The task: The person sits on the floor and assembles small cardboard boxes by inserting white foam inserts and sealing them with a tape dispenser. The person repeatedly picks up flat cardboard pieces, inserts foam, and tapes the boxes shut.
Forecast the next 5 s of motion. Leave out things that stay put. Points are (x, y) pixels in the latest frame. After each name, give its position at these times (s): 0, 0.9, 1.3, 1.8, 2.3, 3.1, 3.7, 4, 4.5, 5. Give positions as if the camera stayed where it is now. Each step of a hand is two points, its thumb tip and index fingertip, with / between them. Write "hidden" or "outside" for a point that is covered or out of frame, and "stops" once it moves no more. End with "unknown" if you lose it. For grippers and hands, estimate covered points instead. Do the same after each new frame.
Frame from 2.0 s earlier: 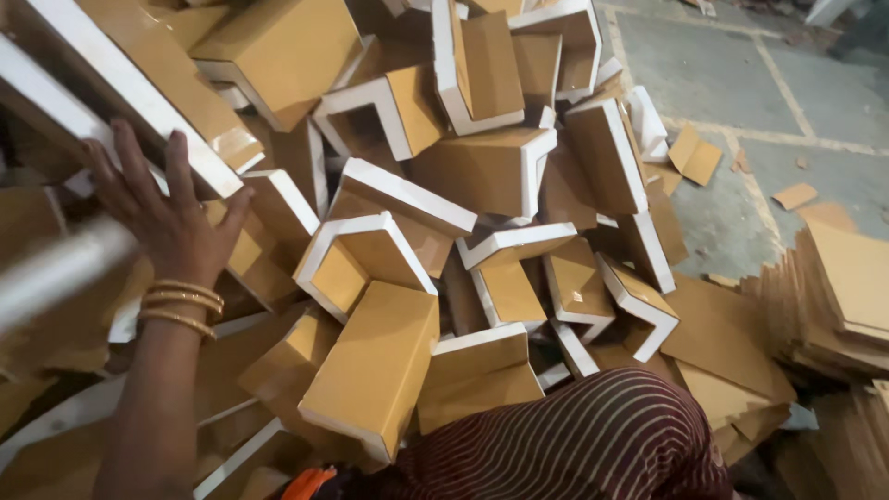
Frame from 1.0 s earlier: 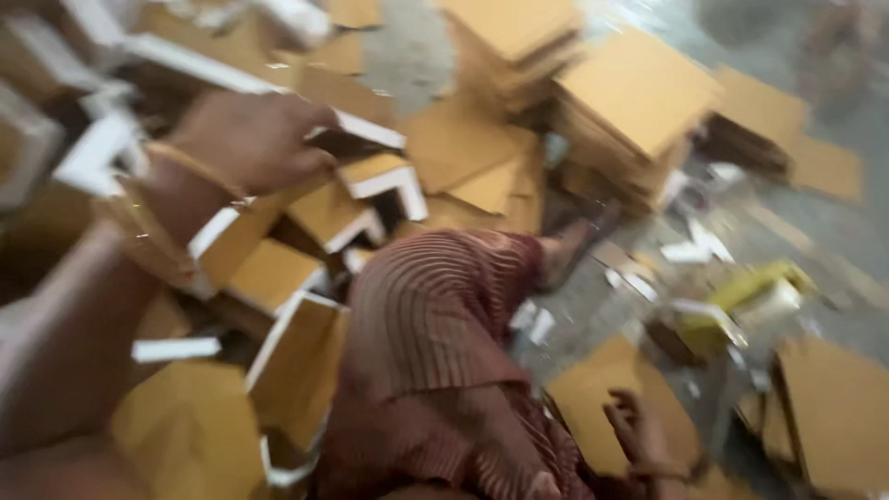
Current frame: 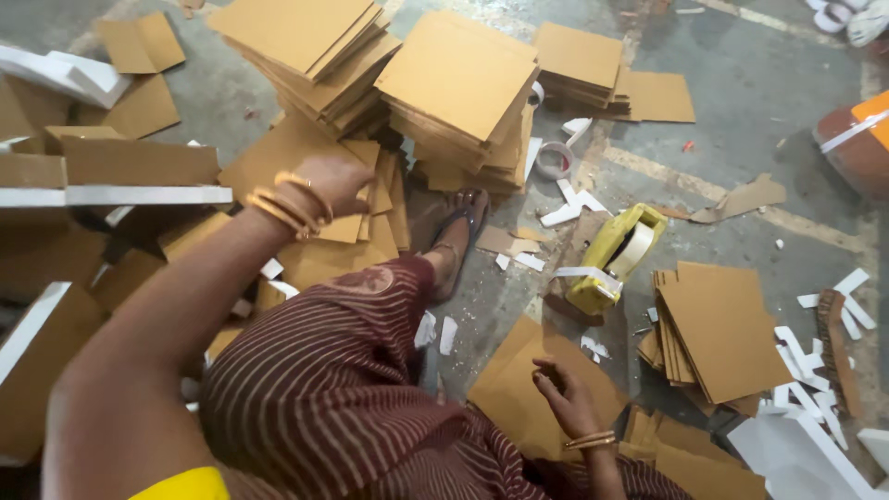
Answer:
bundle of brown cardboard sheets: (457, 76) (479, 55) (480, 60) (506, 72) (645, 310) (570, 412) (573, 415) (553, 413) (554, 417) (553, 409)
left hand: (367, 212)/(370, 188) (431, 318)/(438, 300) (436, 319)/(440, 303) (456, 300)/(468, 287) (579, 277)/(591, 161) (526, 383)/(541, 342) (548, 403)/(541, 360) (533, 404)/(526, 388) (526, 405)/(516, 351) (531, 388)/(512, 362)
right hand: (537, 377)/(535, 362) (519, 91)/(545, 106) (515, 95)/(519, 100) (540, 115)/(537, 115) (687, 396)/(689, 361) (595, 450)/(604, 432) (575, 459)/(579, 442) (569, 449)/(570, 436) (562, 452)/(603, 457) (575, 437)/(598, 445)

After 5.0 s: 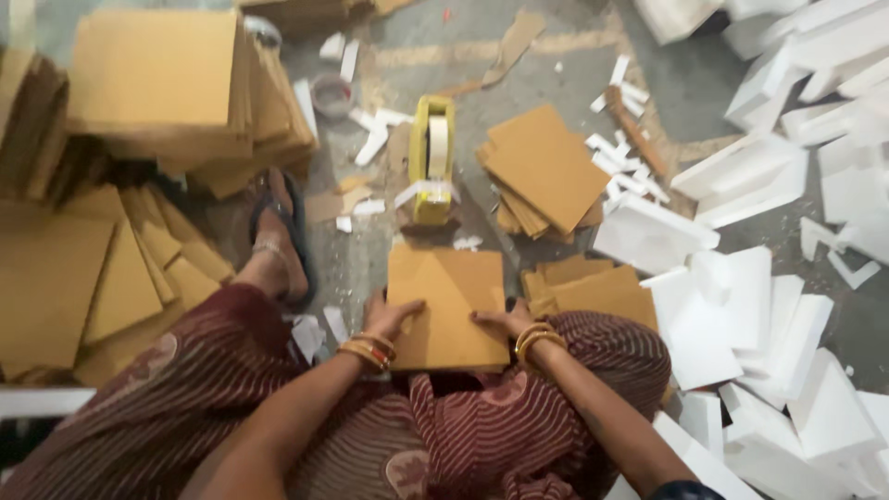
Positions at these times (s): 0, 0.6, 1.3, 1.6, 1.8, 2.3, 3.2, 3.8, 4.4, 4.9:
bundle of brown cardboard sheets: (446, 307) (446, 314) (439, 302) (441, 302) (442, 303) (431, 304) (453, 279) (429, 288) stops
left hand: (421, 303)/(398, 292) (410, 318)/(385, 287) (426, 355)/(430, 366) (388, 322)/(363, 319) (387, 295)/(381, 256) (401, 283)/(388, 260) (409, 300)/(396, 253) (408, 291)/(390, 291) (391, 280)/(364, 263) (402, 277)/(396, 231)
right hand: (476, 314)/(499, 305) (479, 327)/(508, 288) (463, 280)/(453, 232) (460, 284)/(450, 237) (460, 293)/(444, 238) (489, 270)/(518, 231) (490, 298)/(492, 265) (464, 281)/(470, 279) (558, 263)/(566, 255) (715, 349)/(729, 341)

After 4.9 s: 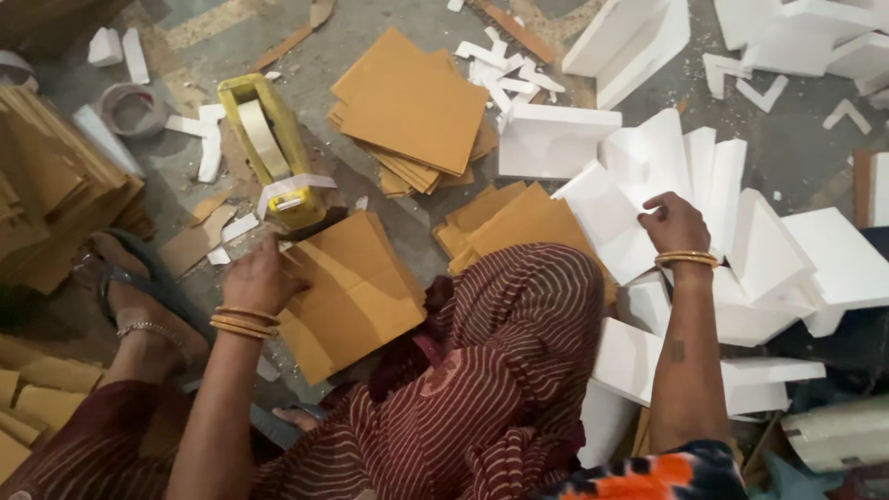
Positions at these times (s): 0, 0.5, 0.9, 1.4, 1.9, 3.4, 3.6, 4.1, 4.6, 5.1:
white L-shaped foam insert: (556, 142) (556, 142) (552, 108) (336, 291) (338, 313) (327, 265) (332, 265) (332, 263) (331, 263) (327, 256)
left hand: (306, 284)/(275, 239) (299, 277)/(280, 251) (306, 273)/(286, 247) (277, 250)/(263, 218) (303, 248)/(288, 224) (319, 261)/(298, 227) (323, 261)/(300, 236) (323, 260)/(300, 236) (320, 261)/(300, 236) (316, 252)/(298, 218)
right hand: (635, 224)/(647, 210) (573, 158)/(585, 119) (574, 102)/(583, 80) (368, 280)/(346, 260) (353, 302)/(331, 284) (376, 212)/(375, 176) (417, 143)/(424, 109) (436, 119)/(446, 56) (446, 148)/(428, 126) (427, 125)/(414, 104)

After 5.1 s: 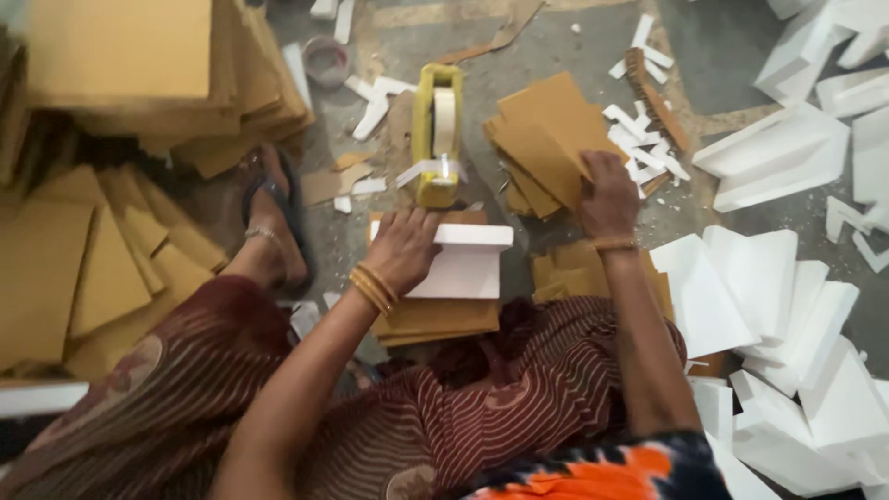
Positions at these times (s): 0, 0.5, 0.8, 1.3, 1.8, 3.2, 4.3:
white L-shaped foam insert: (447, 257) (447, 231) (452, 239) (448, 245) (452, 238) (417, 243) (421, 236)
small creased cardboard sheet: (567, 157) (436, 291) (434, 277) (440, 286) (441, 279) (412, 281) (406, 279)
left hand: (439, 250)/(439, 214) (439, 244)/(435, 221) (448, 258)/(429, 232) (419, 256)/(429, 233) (401, 259)/(401, 221) (429, 253)/(414, 232) (428, 247)/(416, 229)
right hand: (581, 177)/(578, 155) (477, 314)/(456, 283) (465, 296)/(449, 259) (522, 265)/(544, 225) (483, 258)/(501, 230) (449, 259)/(455, 233) (472, 254)/(469, 257)

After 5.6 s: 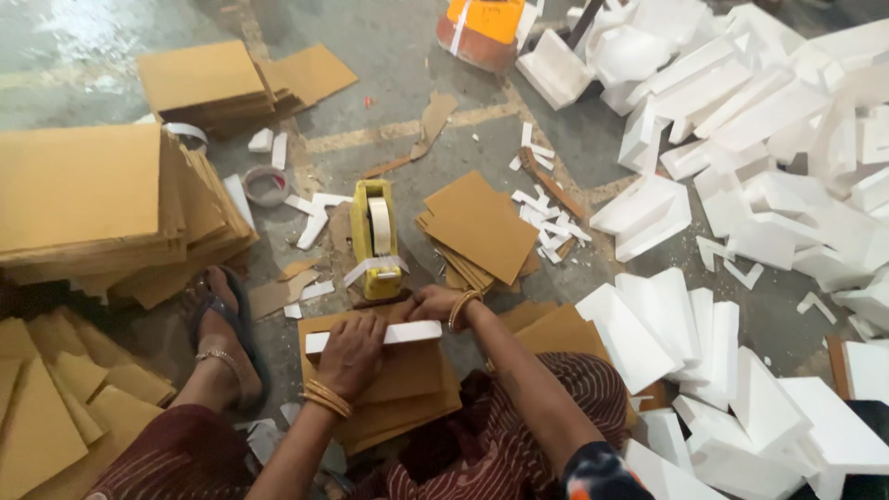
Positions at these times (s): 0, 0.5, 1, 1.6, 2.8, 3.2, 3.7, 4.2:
white L-shaped foam insert: (378, 337) (379, 332) (412, 315) (415, 307) (443, 301) (442, 304) stops
small creased cardboard sheet: (385, 369) (386, 366) (409, 350) (415, 343) (444, 337) (443, 344) stops
left hand: (378, 347)/(380, 325) (379, 347)/(384, 318) (364, 331)/(365, 301) (374, 326)/(378, 296) (403, 326)/(395, 293) (408, 334)/(398, 307) (410, 329)/(398, 305) (397, 322)/(388, 296)
right hand: (413, 321)/(408, 320) (417, 331)/(412, 305) (456, 320)/(439, 290) (399, 295)/(396, 295) (409, 281)/(409, 281) (400, 293)/(408, 293) (411, 298)/(416, 291) (411, 301)/(412, 279)

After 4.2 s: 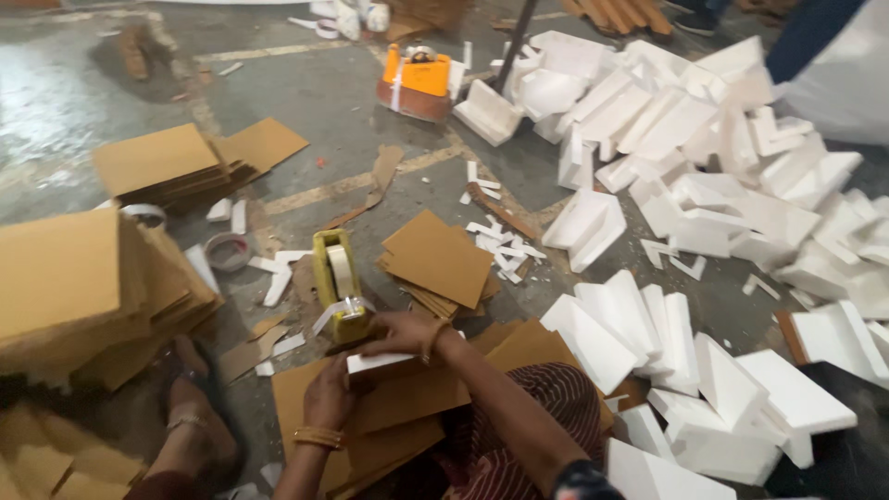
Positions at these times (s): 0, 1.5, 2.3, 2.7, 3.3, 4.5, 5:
white L-shaped foam insert: (403, 354) (310, 372) (317, 371) (312, 372) (309, 373) (352, 367) (359, 357)
small creased cardboard sheet: (406, 392) (312, 409) (319, 408) (318, 406) (316, 410) (347, 407) (367, 390)
left hand: (361, 374)/(350, 350) (318, 372)/(316, 351) (321, 371)/(319, 352) (316, 375)/(318, 353) (313, 377)/(322, 352) (332, 378)/(338, 353) (317, 377)/(319, 351)
right hand: (371, 350)/(371, 329) (343, 300)/(339, 307) (375, 372)/(376, 365) (366, 328)/(359, 333) (346, 337)/(341, 344) (401, 373)/(386, 346) (363, 306)/(361, 307)

